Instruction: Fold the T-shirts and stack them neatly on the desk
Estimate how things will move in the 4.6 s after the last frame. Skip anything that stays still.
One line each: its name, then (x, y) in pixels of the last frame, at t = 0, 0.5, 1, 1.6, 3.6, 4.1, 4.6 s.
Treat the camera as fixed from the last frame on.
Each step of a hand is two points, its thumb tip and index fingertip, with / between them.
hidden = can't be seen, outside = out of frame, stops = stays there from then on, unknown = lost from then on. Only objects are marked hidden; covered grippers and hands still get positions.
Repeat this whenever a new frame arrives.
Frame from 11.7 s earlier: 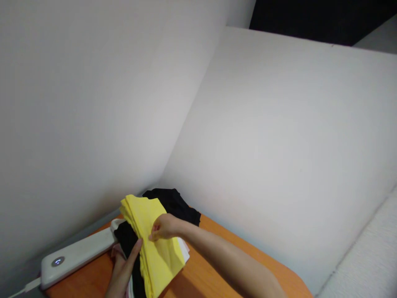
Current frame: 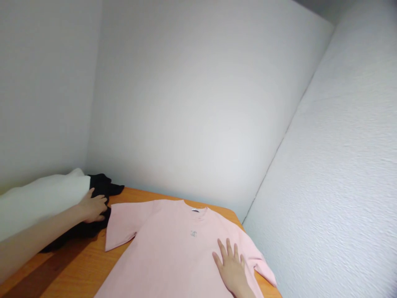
black T-shirt: (90, 223) (98, 213) stops
pink T-shirt: (183, 255) (183, 255) (183, 255) (183, 255) (183, 255) (183, 255) (180, 278)
left hand: (99, 214)/(103, 214) (150, 220)/(150, 213) (153, 216)/(151, 205) (151, 217)/(149, 205) unknown
right hand: (215, 255)/(219, 241) (222, 234)/(228, 229) (218, 221)/(222, 215) (210, 219)/(216, 211) outside outside outside

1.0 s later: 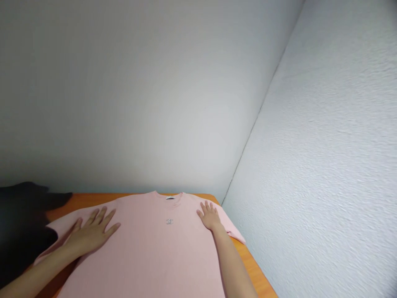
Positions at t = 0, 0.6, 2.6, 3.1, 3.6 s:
pink T-shirt: (158, 248) (158, 248) (158, 248) (158, 248) outside
right hand: (198, 211)/(202, 204) (189, 212)/(195, 201) outside outside outside

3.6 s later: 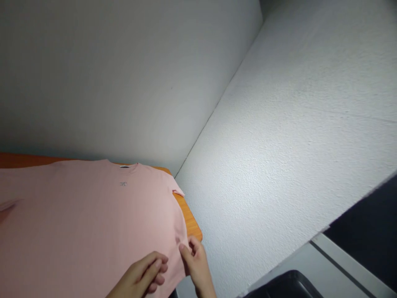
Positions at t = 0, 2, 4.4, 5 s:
pink T-shirt: (102, 228) (108, 232) (65, 280) (86, 256)
right hand: (180, 247)/(181, 253) (144, 143)/(140, 145) outside unknown

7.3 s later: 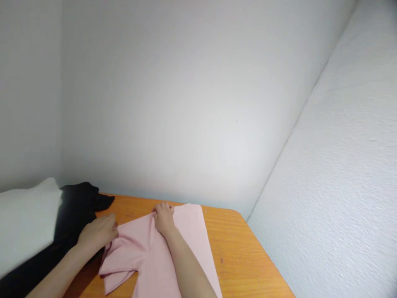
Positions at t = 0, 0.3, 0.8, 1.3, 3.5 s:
pink T-shirt: (163, 252) (167, 257) (168, 265) (174, 260) (176, 253)
left hand: (113, 228)/(113, 230) (125, 223)/(117, 231) (125, 221)/(120, 229) (124, 219)/(120, 225) (174, 218)/(175, 218)
right hand: (157, 212)/(154, 210) (177, 211)/(177, 206) (168, 220)/(170, 212) (155, 263)/(147, 260) (145, 268)/(147, 267)

